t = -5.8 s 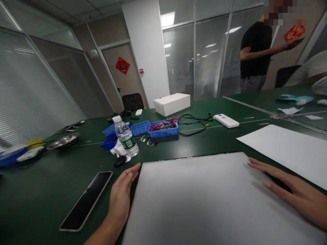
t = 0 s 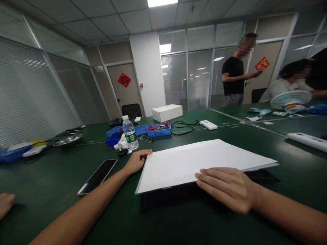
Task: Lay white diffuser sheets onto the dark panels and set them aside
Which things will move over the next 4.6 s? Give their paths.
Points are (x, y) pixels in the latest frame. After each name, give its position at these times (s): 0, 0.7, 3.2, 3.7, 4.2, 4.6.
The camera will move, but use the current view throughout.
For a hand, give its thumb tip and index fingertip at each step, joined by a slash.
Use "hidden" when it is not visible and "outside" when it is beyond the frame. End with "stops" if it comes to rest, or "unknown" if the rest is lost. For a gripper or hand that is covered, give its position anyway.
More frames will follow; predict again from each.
dark display panel: (204, 194) (197, 168) (271, 140) (255, 145) (199, 178) (191, 177)
opaque white sheet: (197, 162) (198, 152) hidden hidden (273, 149) (273, 149)
clear glossy plate: hidden hidden hidden hidden (199, 172) (191, 168)
left hand: (150, 158)/(153, 153) (152, 162)/(157, 155) (150, 161)/(152, 156) (150, 160)/(153, 156) (134, 146)/(140, 149) (147, 156)/(147, 152)
right hand: (215, 194)/(199, 183) (216, 163)/(209, 159) (237, 109)/(244, 107) (228, 120)/(230, 120) (188, 216)/(183, 194) (198, 160)/(198, 154)

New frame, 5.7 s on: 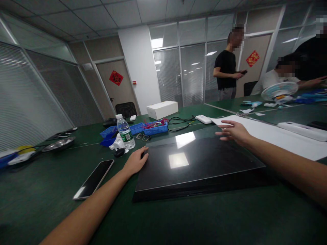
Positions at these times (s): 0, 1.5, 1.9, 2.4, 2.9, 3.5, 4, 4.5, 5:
opaque white sheet: (271, 136) (271, 136) (279, 136) (277, 136) (275, 135) (202, 155) (189, 164) stops
clear glossy plate: (194, 158) (195, 166) (192, 166) (192, 166) (192, 166) (192, 166) hidden hidden hidden
right hand: (222, 131)/(221, 123) (210, 147)/(214, 137) (234, 136)/(239, 130) unknown

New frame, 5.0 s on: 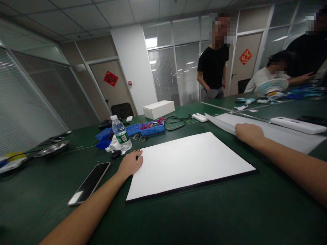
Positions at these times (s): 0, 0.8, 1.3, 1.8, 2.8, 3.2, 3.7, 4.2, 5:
translucent diffuser sheet: (266, 131) (183, 157) (183, 161) (183, 163) (185, 164) (185, 164) (185, 164) hidden hidden
translucent diffuser sheet: hidden (262, 133) (262, 133) (262, 133) (267, 132) (256, 131) (194, 155) (189, 160) (185, 163)
right hand: (233, 134)/(237, 130) (196, 176)/(194, 174) (200, 180)/(203, 176) (201, 186)/(203, 180) (231, 133)/(236, 130) (225, 126)/(227, 127) (196, 173)/(187, 169) unknown

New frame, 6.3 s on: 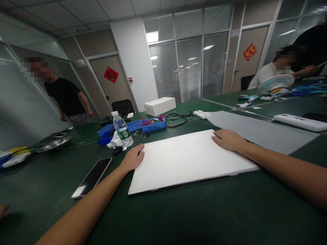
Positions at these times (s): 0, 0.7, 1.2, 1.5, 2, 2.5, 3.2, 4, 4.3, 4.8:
dark display panel: (192, 182) (192, 182) (192, 182) (192, 182) (192, 182) (192, 182) (192, 182) (192, 182) (192, 182) (183, 178)
translucent diffuser sheet: (263, 131) (263, 129) (249, 129) (209, 138) (194, 153) (191, 156) (190, 159) (190, 159) (190, 159) (192, 154)
right hand: (212, 137)/(214, 134) (226, 131)/(231, 129) (228, 127)/(225, 124) (208, 146)/(197, 143) (205, 168)/(208, 167) (199, 180)/(204, 176) (197, 184)/(191, 175) (197, 190)/(186, 166) (197, 186)/(188, 170) (203, 183)/(198, 181)

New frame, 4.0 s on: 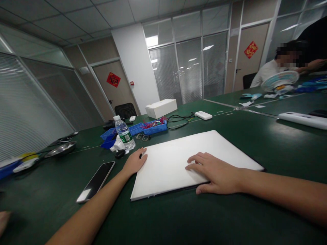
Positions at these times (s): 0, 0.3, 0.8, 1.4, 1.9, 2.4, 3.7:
dark display panel: (184, 189) (184, 189) (181, 183) (191, 160) (191, 154) (205, 136) hidden
translucent diffuser sheet: (189, 163) (189, 164) (189, 159) (190, 144) (191, 144) hidden hidden
right hand: (198, 195)/(187, 170) (197, 190)/(188, 174) (204, 187)/(199, 186) (212, 156)/(205, 155) (206, 152)/(202, 149) (223, 122)/(222, 117) unknown

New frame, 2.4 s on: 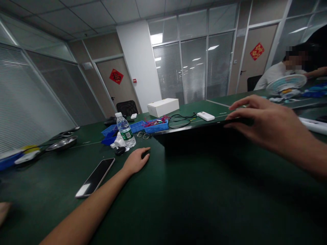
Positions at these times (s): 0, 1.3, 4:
dark display panel: (209, 137) hidden (188, 161)

